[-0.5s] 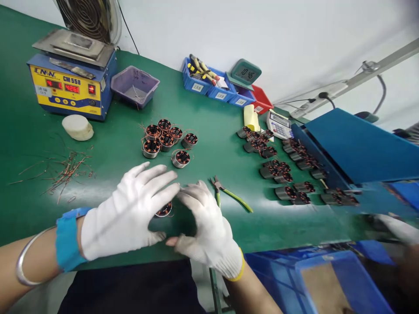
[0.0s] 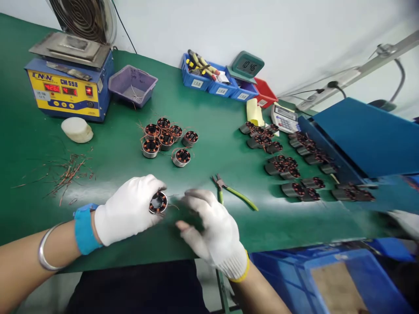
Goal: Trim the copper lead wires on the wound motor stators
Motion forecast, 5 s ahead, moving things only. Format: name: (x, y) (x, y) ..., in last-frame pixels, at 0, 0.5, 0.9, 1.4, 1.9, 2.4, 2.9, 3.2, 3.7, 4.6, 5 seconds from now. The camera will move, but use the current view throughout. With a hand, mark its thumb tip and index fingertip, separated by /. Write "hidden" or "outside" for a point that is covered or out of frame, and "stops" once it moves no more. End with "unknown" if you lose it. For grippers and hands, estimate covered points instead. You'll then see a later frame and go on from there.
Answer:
copper-wound motor stator: (158, 202) (159, 206) (159, 207) (164, 209) (164, 215) (157, 215) (163, 221) (168, 216) (164, 216) (159, 222) (152, 204)
left hand: (159, 207)/(161, 192) (160, 211)/(163, 201) (161, 212)/(162, 208) (162, 209)/(168, 208) (172, 208)/(166, 215) (151, 221)/(157, 209) (166, 237)/(167, 205) (161, 257)/(177, 230) (156, 245)/(170, 222) (170, 238)/(158, 181) (155, 220)/(157, 170)
right hand: (179, 218)/(183, 204) (177, 208)/(181, 217) (178, 212)/(177, 219) (177, 210)/(178, 215) (172, 231)/(173, 234) (169, 220)/(167, 209) (180, 220)/(185, 236) (180, 221)/(184, 231) (177, 225)/(187, 238) (190, 215)/(187, 206) (173, 212)/(181, 179)

